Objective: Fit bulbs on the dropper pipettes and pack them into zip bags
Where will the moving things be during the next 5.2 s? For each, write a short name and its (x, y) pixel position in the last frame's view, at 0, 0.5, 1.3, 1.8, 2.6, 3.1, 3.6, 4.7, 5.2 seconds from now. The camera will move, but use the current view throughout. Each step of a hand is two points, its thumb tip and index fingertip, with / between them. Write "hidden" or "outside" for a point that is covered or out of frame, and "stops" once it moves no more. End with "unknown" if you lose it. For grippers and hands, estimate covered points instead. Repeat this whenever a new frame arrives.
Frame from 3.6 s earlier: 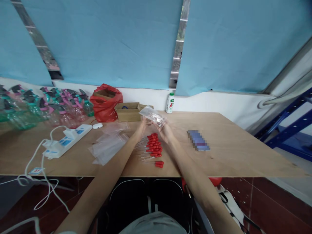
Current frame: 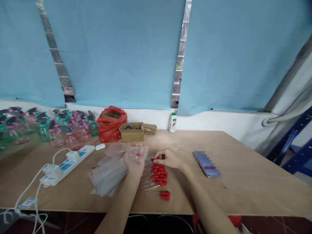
dropper with red bulb: (151, 160) (155, 153) (149, 154) (145, 154) hidden hidden hidden hidden hidden
dropper with red bulb: hidden hidden hidden hidden (152, 160) (155, 148) (150, 151) hidden hidden
left hand: (132, 149)/(133, 147) (129, 149)/(131, 145) (134, 148)/(137, 143) (141, 149)/(146, 142) (133, 149)/(135, 143) (128, 150)/(132, 143) (136, 148)/(141, 142) (136, 148)/(139, 147) (133, 149)/(136, 147)
right hand: (155, 161)/(155, 162) (159, 150)/(160, 153) (153, 155)/(154, 153) (149, 155)/(148, 156) (154, 158)/(157, 159) (162, 146)/(162, 148) (155, 152)/(155, 150) (158, 153)/(152, 149) (157, 158)/(157, 159)

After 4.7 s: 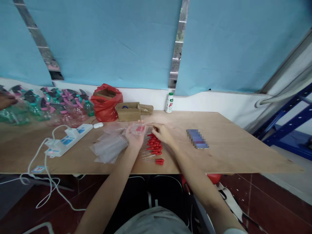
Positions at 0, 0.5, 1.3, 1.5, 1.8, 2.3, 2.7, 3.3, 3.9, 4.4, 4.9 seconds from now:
clear zip bag: (136, 129) (134, 129) (130, 128) (131, 128) (136, 128) (137, 127) (136, 129) (133, 128) stops
dropper with red bulb: (148, 136) (147, 136) (149, 125) (143, 130) (140, 131) (139, 129) hidden hidden hidden hidden hidden
dropper with red bulb: hidden hidden hidden hidden hidden hidden hidden (150, 134) (150, 126) (147, 129) (143, 130)
left hand: (132, 126)/(134, 124) (129, 126)/(132, 124) (121, 128)/(126, 123) (125, 126)/(129, 123) (135, 125)/(138, 120) (137, 126)/(139, 119) (135, 126)/(136, 121) (131, 126)/(131, 123) (127, 126)/(128, 123) (128, 126)/(128, 122) (130, 126)/(131, 122)
right hand: (153, 129)/(147, 126) (152, 134)/(152, 135) (157, 124)/(156, 124) (150, 129)/(149, 127) (144, 133)/(144, 132) (145, 131)/(144, 131) (151, 128)/(147, 127) (153, 132)/(155, 134) (156, 124)/(157, 125) (153, 127)/(153, 128) (147, 130)/(147, 129)

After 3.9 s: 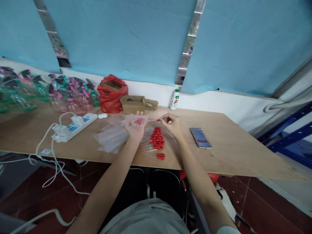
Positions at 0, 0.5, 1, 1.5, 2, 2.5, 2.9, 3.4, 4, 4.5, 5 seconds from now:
clear zip bag: (135, 120) (135, 121) (137, 121) (139, 120) (141, 120) (146, 121) (163, 117) (162, 114) (156, 115) (158, 118) (158, 118)
dropper with red bulb: (154, 120) (151, 123) (147, 124) (143, 123) hidden hidden hidden hidden hidden hidden hidden
left hand: (132, 118)/(132, 115) (132, 119)/(133, 114) (134, 119)/(135, 115) (139, 118)/(139, 112) (142, 118)/(144, 112) (141, 116)/(147, 112) (147, 108)/(149, 107) (156, 102)/(156, 102) (155, 103)/(154, 106) (157, 106)/(156, 107) (157, 106)/(156, 106)
right hand: (161, 119)/(161, 120) (157, 121)/(157, 122) (151, 124)/(151, 123) (148, 125)/(148, 126) (148, 125)/(152, 126) (154, 121)/(153, 120) (169, 104)/(169, 108) (170, 102)/(168, 108) (161, 107)/(161, 108) stops

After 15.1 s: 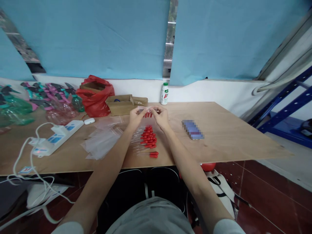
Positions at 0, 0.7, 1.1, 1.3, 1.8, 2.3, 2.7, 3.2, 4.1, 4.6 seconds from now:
clear zip bag: (148, 118) (156, 113) (166, 125) (168, 125) (172, 123) stops
clear zip bag: hidden (112, 123) (112, 123) (114, 123) (143, 114) (144, 116) (148, 117) (139, 107) (153, 109) (140, 111)
left hand: (149, 109)/(147, 109) (131, 107)/(130, 108) (127, 120)/(124, 118) (127, 120)/(124, 120) (144, 110)/(143, 110) (148, 112)/(146, 113) (149, 116)/(146, 115) (148, 115)/(149, 113) (143, 107)/(145, 111) (127, 103)/(142, 102)
right hand: (149, 108)/(149, 109) (162, 102)/(158, 104) (165, 112)/(166, 116) (170, 114)/(171, 111) (151, 112)/(150, 112) (148, 114)/(147, 114) (154, 113)/(152, 112) (150, 117)/(149, 115) (154, 111)/(155, 106) (142, 117)/(147, 111)

